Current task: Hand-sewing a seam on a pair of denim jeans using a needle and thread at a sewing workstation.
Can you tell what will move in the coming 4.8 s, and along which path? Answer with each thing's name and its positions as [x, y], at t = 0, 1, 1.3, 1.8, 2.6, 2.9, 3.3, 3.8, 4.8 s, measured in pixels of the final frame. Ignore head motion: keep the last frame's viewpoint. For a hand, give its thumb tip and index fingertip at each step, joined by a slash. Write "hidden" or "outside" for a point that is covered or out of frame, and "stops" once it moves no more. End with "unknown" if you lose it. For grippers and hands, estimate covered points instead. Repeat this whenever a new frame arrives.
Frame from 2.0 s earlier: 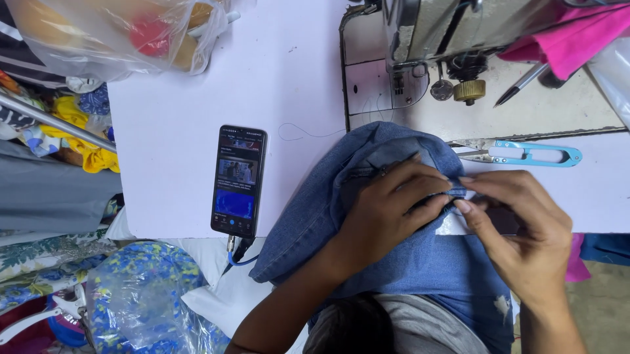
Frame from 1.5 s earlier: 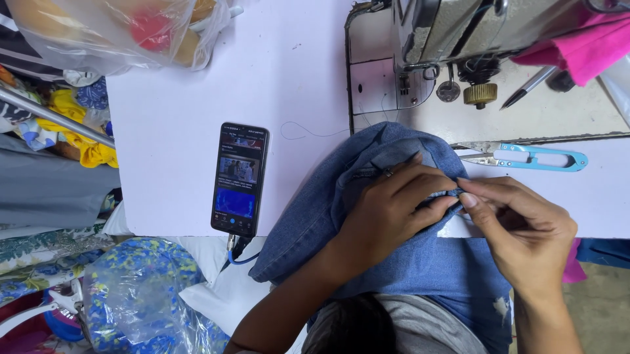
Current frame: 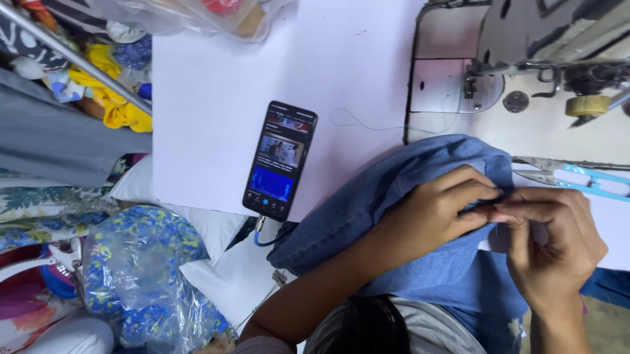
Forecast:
blue denim jeans: [379, 202] [389, 198] [388, 200] [384, 204] [401, 278] [411, 286] [426, 299] [447, 302] [460, 310]
sewing needle with blue thread: [492, 205] hidden hidden [546, 226] [509, 240] [493, 246] [469, 255] [505, 206] [434, 208]
left hand: [494, 215]/[500, 195] [510, 225]/[520, 179] [510, 230]/[521, 180] [484, 260]/[471, 247] [393, 254]/[404, 241] [436, 289]/[436, 236] [442, 269]/[461, 237] [445, 282]/[436, 253] [429, 263]/[416, 250]

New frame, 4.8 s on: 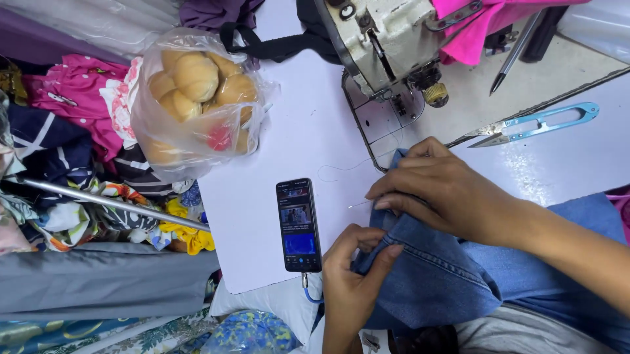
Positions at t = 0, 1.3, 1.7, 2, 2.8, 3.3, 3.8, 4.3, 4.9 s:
blue denim jeans: [428, 270] [388, 243] [391, 244] [392, 244] [418, 281] [422, 284] [407, 266] [415, 261] [416, 260]
sewing needle with blue thread: [361, 204] [431, 245] [433, 247] [431, 248] [422, 238] [425, 239] [411, 213] [421, 207] [439, 214]
left hand: [398, 245]/[387, 240] [410, 289]/[411, 288] [411, 287]/[411, 289] [411, 288]/[413, 289] [411, 263]/[414, 249] [416, 263]/[421, 250] [414, 237]/[422, 227] [421, 229]/[426, 222] [423, 231]/[429, 221]
right hand: [384, 208]/[376, 199] [454, 291]/[428, 251] [452, 270]/[429, 254] [448, 282]/[427, 253] [419, 216]/[418, 233] [414, 224]/[422, 244] [423, 219]/[426, 226] [430, 213]/[434, 220] [461, 218]/[443, 201]

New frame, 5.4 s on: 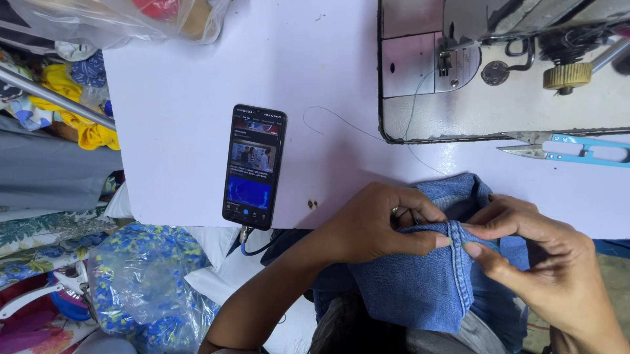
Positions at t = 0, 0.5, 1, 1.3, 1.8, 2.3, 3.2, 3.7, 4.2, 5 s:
left hand: [443, 245]/[446, 234] [444, 243]/[445, 235] [443, 242]/[446, 235] [445, 241]/[448, 237] [448, 243]/[447, 238] [448, 242]/[447, 237] [449, 241]/[450, 235] [451, 249]/[453, 237] [456, 243]/[451, 239] [455, 239]/[445, 242]
right hand: [471, 252]/[470, 235] [467, 250]/[466, 240] [464, 249]/[467, 241] [468, 249]/[460, 232] [468, 248]/[469, 240] [467, 246]/[471, 238] [469, 245]/[471, 239] [466, 242]/[470, 238] stops

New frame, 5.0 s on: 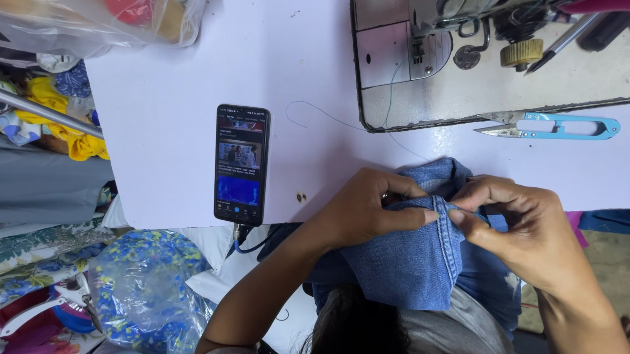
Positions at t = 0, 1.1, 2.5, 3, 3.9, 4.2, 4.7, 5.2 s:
blue denim jeans: [406, 256] [413, 213] [418, 282] [393, 235] [391, 227] [407, 219] [399, 232] [402, 240]
sewing needle with blue thread: [447, 204] [437, 222] [452, 220] [467, 279] [481, 239] [461, 229] [479, 236] [471, 241]
left hand: [435, 218]/[427, 222] [418, 268]/[430, 252] [429, 258]/[441, 250] [439, 298]/[451, 282] [438, 277]/[439, 277] [434, 283]/[434, 265] [417, 277]/[417, 268] [432, 286]/[421, 270]
right hand: [450, 219]/[454, 217] [485, 231]/[457, 209] [449, 228]/[445, 229] [479, 280]/[443, 235] [497, 242]/[494, 243] [483, 227]/[483, 227] [469, 248]/[472, 241] [472, 245]/[477, 245]

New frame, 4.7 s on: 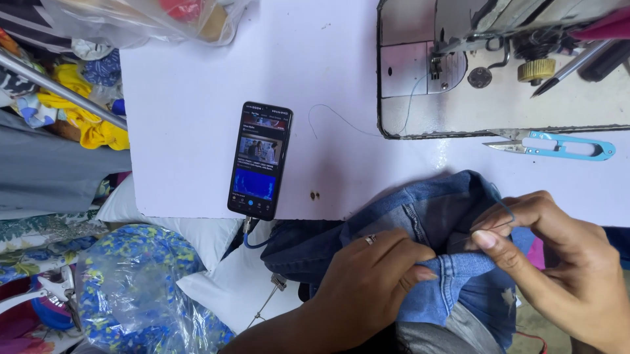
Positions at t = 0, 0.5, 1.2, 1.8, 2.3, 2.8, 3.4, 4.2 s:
blue denim jeans: [413, 224] [416, 231] [412, 228] [405, 224] [404, 221] [401, 219] stops
sewing needle with blue thread: [487, 232] [478, 238] [501, 228] [482, 242] [486, 249] [523, 293] [503, 276] [500, 267]
left hand: [429, 265]/[428, 259] [443, 273]/[432, 261] [446, 285]/[440, 264] [452, 287]/[449, 263] [459, 282]/[454, 259] [463, 282]/[459, 254] [457, 275]/[459, 254] [457, 270]/[455, 251]
right hand: [477, 243]/[480, 237] [480, 241]/[485, 242] [499, 227]/[499, 236] [501, 224]/[500, 237] [500, 234]/[500, 242] [546, 301]/[557, 290] [507, 285]/[523, 282] [505, 278]/[523, 274]

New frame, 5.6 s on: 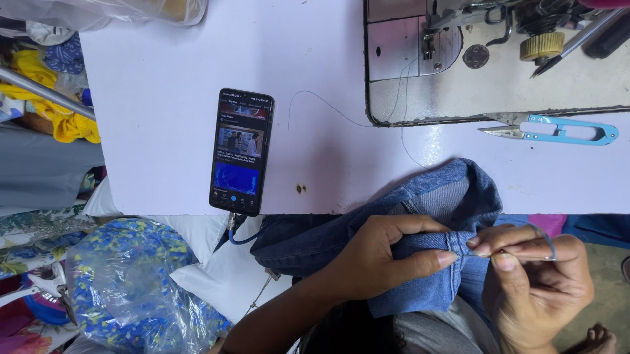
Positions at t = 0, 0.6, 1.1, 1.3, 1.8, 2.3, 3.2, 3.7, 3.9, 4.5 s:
blue denim jeans: [404, 246] [412, 234] [389, 218] [359, 182] [362, 195] [361, 201] stops
sewing needle with blue thread: [502, 256] [516, 239] [499, 113] [493, 67] stops
light blue thread snips: [548, 130] [548, 130] [548, 130] [549, 130] [577, 182] [505, 240] [496, 232] [493, 231] [492, 230] [536, 237]
left hand: [451, 258]/[458, 246] [442, 245]/[449, 235] [388, 182]/[396, 174] [417, 184]/[422, 183] [448, 202]/[451, 189] [459, 218]/[455, 200] [458, 221]/[453, 208] [455, 221]/[457, 206] [454, 219]/[455, 206] [450, 210]/[451, 195]
right hand: [498, 255]/[517, 258] [521, 238]/[531, 236] [496, 63]/[508, 55] [521, 118]/[540, 111] [553, 190]/[556, 187] [487, 237]/[503, 234] [479, 229]/[501, 228] [476, 230]/[493, 223] [476, 228]/[493, 220] [520, 234]/[506, 241]

